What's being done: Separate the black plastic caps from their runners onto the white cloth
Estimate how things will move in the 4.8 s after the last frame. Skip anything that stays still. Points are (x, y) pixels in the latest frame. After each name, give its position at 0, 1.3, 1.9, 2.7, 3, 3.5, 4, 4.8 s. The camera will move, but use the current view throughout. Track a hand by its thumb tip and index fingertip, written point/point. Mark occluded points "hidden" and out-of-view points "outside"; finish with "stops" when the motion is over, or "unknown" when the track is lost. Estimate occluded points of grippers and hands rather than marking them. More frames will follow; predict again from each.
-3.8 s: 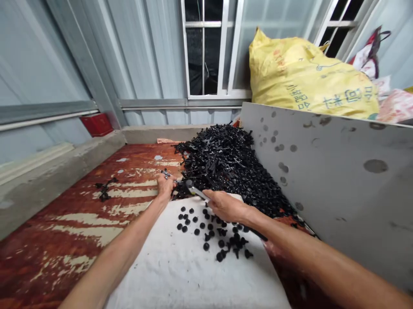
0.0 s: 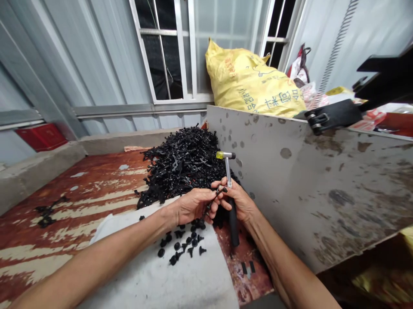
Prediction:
black plastic cross-linked runner: (216, 194) (203, 196) (204, 192) (206, 201) (204, 191) (205, 194) (211, 204) (205, 207)
left hand: (222, 194)/(219, 201) (196, 216)/(199, 205) (199, 209)/(197, 202) (199, 199)/(203, 195) (200, 183)/(198, 179) (211, 183)/(206, 191) (216, 193)/(207, 200) (217, 196)/(207, 203)
right hand: (219, 188)/(223, 184) (217, 185)/(220, 184) (219, 187)/(223, 186) (216, 190)/(216, 189) (214, 191)/(217, 190) (213, 189)/(216, 188) stops

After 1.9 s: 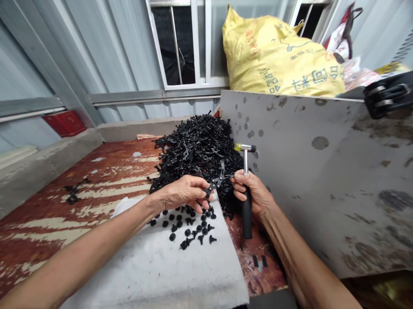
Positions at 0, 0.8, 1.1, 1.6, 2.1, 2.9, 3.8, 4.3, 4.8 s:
small mallet with yellow tip and black grip: (247, 189) (244, 193) (244, 193) (244, 194) (243, 193) (243, 194) (233, 203) (234, 192) (248, 215)
black plastic cross-linked runner: (217, 183) (219, 193) (217, 182) (218, 185) (224, 195) (218, 199) (115, 254) (118, 251) (120, 249)
left hand: (212, 200)/(209, 192) (212, 190)/(216, 186) (213, 173)/(210, 169) (225, 174)/(219, 181) (231, 185)/(220, 191) (232, 188)/(220, 194) (141, 228)/(133, 235) unknown
right hand: (233, 179)/(238, 178) (231, 182)/(230, 181) (229, 182)/(231, 181) (228, 181)/(229, 180) (229, 182)/(227, 179) (227, 184)/(227, 181) (221, 182)/(218, 190) (226, 175)/(220, 176) (229, 193)/(226, 195)

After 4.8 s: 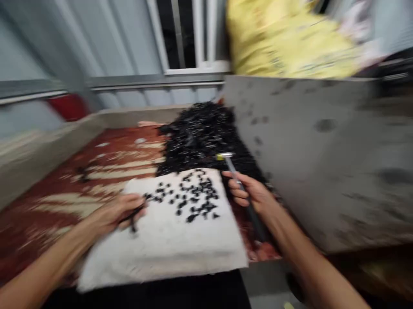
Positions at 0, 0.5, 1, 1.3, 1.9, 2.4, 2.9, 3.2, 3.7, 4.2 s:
small mallet with yellow tip and black grip: (244, 192) (226, 194) (226, 195) (226, 194) (225, 194) (176, 211) (174, 201) (174, 204) (175, 199) (171, 213)
black plastic cross-linked runner: (128, 219) (129, 218) (131, 218) (133, 218) (133, 217) (134, 217) (132, 217) (134, 217) (130, 224) (140, 220)
right hand: (227, 173)/(224, 175) (216, 182)/(212, 185) (215, 182)/(211, 184) (216, 184)/(212, 185) (216, 182)/(212, 186) (171, 210)/(159, 192) (169, 206)/(153, 185) (172, 209)/(155, 190) (159, 198)/(164, 199) (151, 207)/(164, 209)

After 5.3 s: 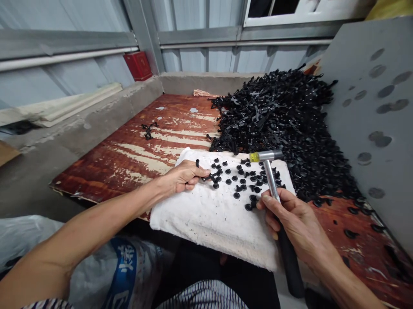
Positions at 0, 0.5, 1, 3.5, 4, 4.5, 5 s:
small mallet with yellow tip and black grip: (278, 210) (277, 211) (271, 209) (355, 209) stops
black plastic cross-linked runner: (205, 175) (206, 175) (204, 171) (202, 172) (196, 167) (191, 161) (189, 161)
left hand: (210, 174)/(208, 177) (210, 173)/(208, 178) (211, 172)/(207, 174) (206, 166)/(205, 172) (204, 163)/(198, 165) (195, 155)/(191, 157) (193, 154)/(187, 159)
right hand: (260, 192)/(262, 202) (259, 194)/(262, 203) (259, 198)/(251, 189) (239, 294)/(233, 292) (217, 267)/(213, 251) (226, 259)/(213, 248) (207, 133)/(206, 133)

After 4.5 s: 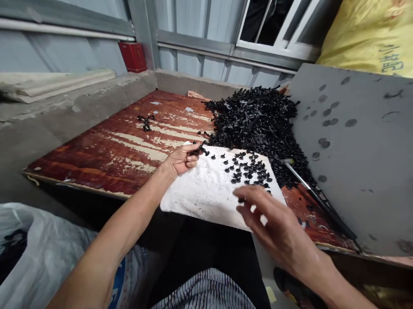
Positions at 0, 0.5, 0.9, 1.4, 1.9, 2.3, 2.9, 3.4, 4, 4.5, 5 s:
black plastic cap: hidden hidden hidden hidden (222, 173) (214, 179) (214, 179) (216, 179) stops
right hand: (243, 213)/(234, 206) (209, 129)/(207, 129) (192, 130)/(193, 129) (218, 177)/(205, 176) (228, 171)/(221, 172) (233, 168)/(229, 170) (224, 166)/(222, 171) (222, 180)/(218, 184) (242, 169)/(236, 170) (235, 167)/(230, 168) (240, 173)/(236, 177)

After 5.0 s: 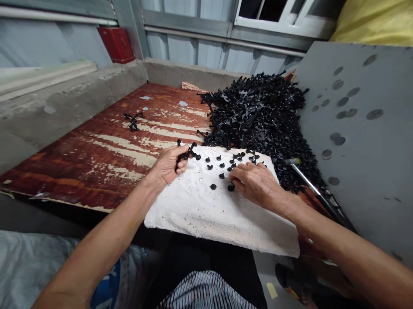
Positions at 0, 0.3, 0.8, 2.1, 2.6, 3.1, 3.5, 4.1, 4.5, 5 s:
right hand: (238, 179)/(233, 182) (222, 173)/(218, 177) (227, 168)/(219, 168) (231, 190)/(234, 195) (246, 154)/(238, 151) (246, 157)/(239, 153) (244, 153)/(239, 154) (227, 147)/(223, 149) (241, 156)/(236, 157) (235, 151)/(232, 154)

